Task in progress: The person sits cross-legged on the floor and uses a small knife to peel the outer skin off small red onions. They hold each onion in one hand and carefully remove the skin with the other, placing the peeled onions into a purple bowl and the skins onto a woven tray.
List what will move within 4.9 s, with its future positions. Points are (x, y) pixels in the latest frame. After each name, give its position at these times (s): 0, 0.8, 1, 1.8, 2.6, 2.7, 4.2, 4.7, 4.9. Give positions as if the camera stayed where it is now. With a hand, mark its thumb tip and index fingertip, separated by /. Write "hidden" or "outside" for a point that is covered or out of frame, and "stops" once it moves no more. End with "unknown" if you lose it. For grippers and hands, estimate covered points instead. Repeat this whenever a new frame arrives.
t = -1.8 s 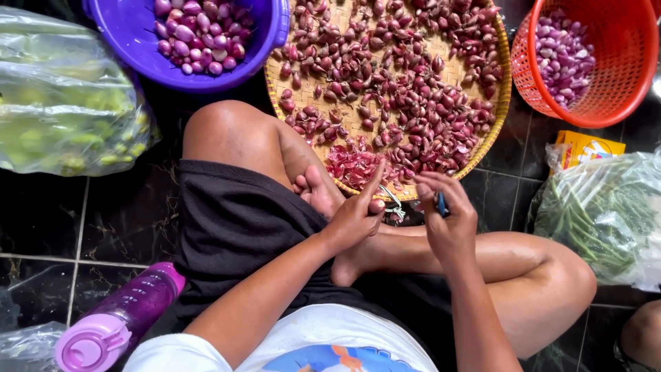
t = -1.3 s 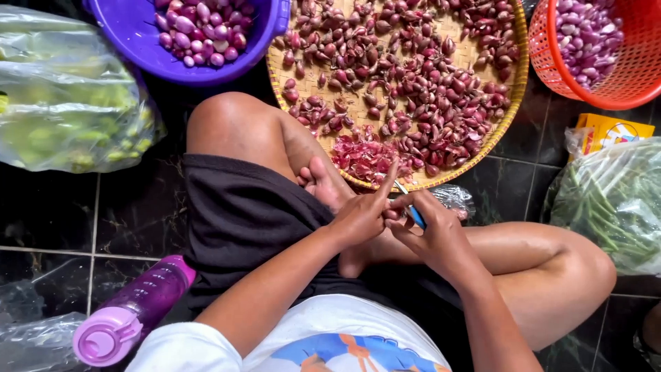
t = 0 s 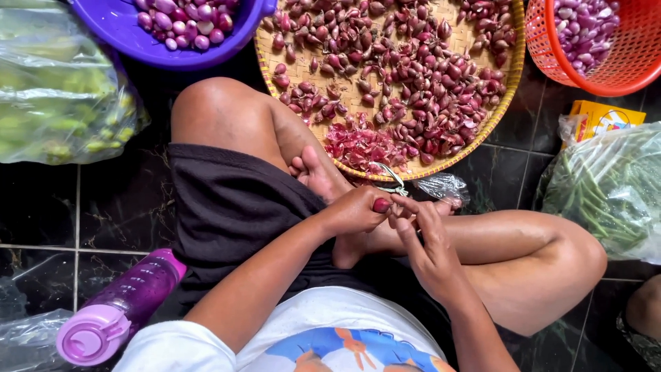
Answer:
small blue-handled knife: hidden (402, 221) (402, 219) hidden (400, 221) (400, 222) hidden (409, 231) (410, 232)
left hand: (391, 210)/(395, 218) (390, 215)/(391, 219) (389, 215)/(390, 220) (383, 205)/(394, 222) (379, 202)/(390, 212) (379, 201)/(390, 212) (386, 211)/(390, 216) (383, 213)/(390, 217) (381, 215)/(392, 217)
right hand: (403, 219)/(394, 190) (387, 215)/(392, 196) (387, 210)/(392, 198) (415, 190)/(401, 179) (397, 231)/(391, 205) (395, 230)/(392, 209) (399, 225)/(395, 204) (390, 232)/(386, 210) (390, 234)/(387, 212)

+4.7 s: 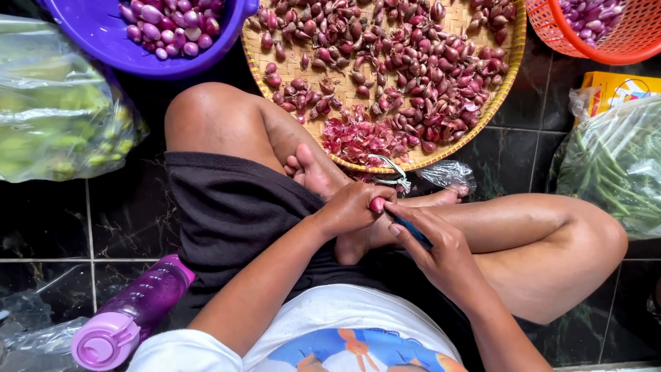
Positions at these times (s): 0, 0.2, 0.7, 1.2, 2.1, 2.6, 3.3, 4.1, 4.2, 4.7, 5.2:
small blue-handled knife: (405, 224) (405, 225) (406, 224) (405, 224) (404, 223) (406, 224) (406, 221) (409, 215) (409, 214) (411, 211) (419, 203)
small red onion: (377, 205) (377, 206) (379, 207) (381, 208) (379, 206) (380, 206) (380, 205) (382, 207) (381, 207) (378, 204) (383, 192)
left hand: (383, 206)/(390, 210) (382, 209)/(392, 210) (380, 211)/(392, 212) (385, 212)/(390, 213) (383, 207)/(386, 209) (383, 207)/(386, 209) (381, 206)/(386, 209) (386, 210)/(391, 209) (387, 209)/(393, 208) (385, 197)/(394, 143) (388, 198)/(399, 144)
right hand: (385, 225)/(381, 203) (386, 228)/(381, 206) (386, 228)/(382, 211) (395, 215)/(387, 199) (390, 223)/(385, 200) (387, 220)/(381, 201) (391, 223)/(387, 195) (400, 209)/(395, 190) (414, 203)/(408, 184) (373, 212)/(382, 192) (380, 195)/(393, 187)

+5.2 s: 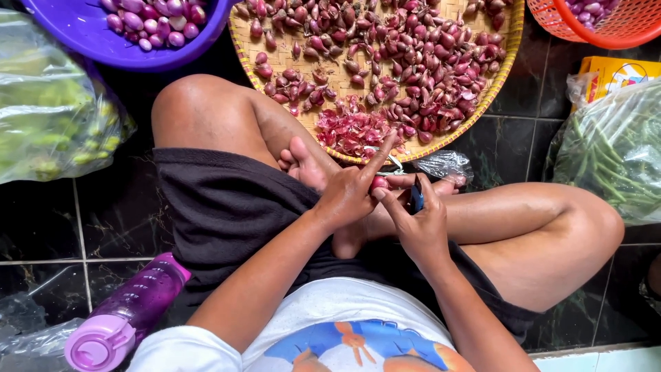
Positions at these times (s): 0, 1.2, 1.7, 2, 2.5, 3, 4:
small blue-handled knife: (416, 195) (405, 214) stops
left hand: (385, 191)/(395, 135) (381, 190)/(403, 158) (382, 193)/(405, 157) (381, 193)/(405, 155) stops
right hand: (376, 188)/(389, 179) (386, 206)/(386, 186) (410, 195)/(400, 176) (390, 210)/(390, 181) (400, 200)/(394, 179) (389, 210)/(387, 183) (393, 203)/(390, 185)

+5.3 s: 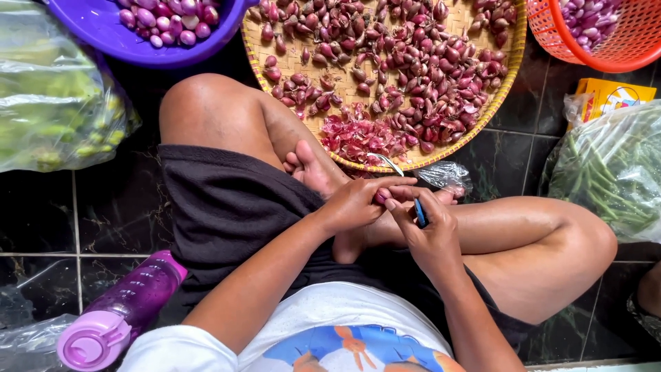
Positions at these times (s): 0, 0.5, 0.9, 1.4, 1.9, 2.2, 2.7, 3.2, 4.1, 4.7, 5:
small blue-handled knife: (419, 211) (413, 218) (408, 225) (408, 224) (410, 225) (412, 225) (410, 227) (411, 229) hidden hidden hidden
small red onion: (382, 195) (385, 203) (383, 205) (383, 207) (385, 207) (384, 206) (387, 208) stops
left hand: (389, 202)/(419, 175) (390, 200)/(397, 207) (389, 206)/(391, 212) (386, 210)/(384, 214) (387, 212)/(383, 216) (389, 214)/(387, 220) (385, 211)/(391, 221) (383, 212)/(388, 221) (384, 218)/(392, 228) (387, 213)/(399, 222) (393, 214)/(405, 222)
right hand: (384, 198)/(389, 185) (412, 221)/(404, 188) (393, 224)/(393, 200) (396, 222)/(395, 203) (395, 223)/(395, 203) (398, 219)/(395, 205) (397, 224)/(401, 193) (393, 226)/(394, 204) (405, 220)/(398, 203) (405, 222)/(402, 200) (401, 221)/(395, 203)

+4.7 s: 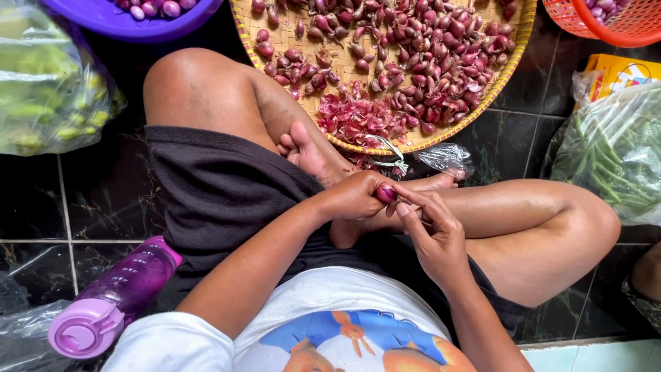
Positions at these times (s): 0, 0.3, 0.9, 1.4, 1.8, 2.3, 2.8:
small blue-handled knife: hidden hidden (408, 215) (433, 195) (414, 209) (423, 204) (411, 216)
left hand: (385, 198)/(398, 206) (391, 199)/(404, 206) (389, 192)/(399, 187) (388, 196)/(396, 195) (383, 200)/(394, 196) (389, 202)/(402, 197) (391, 200)/(401, 201)
right hand: (404, 207)/(401, 183) (400, 206)/(393, 187) (385, 195)/(383, 190) (408, 176)/(405, 168) (385, 202)/(381, 169) (392, 197)/(392, 175) (389, 215)/(399, 182)

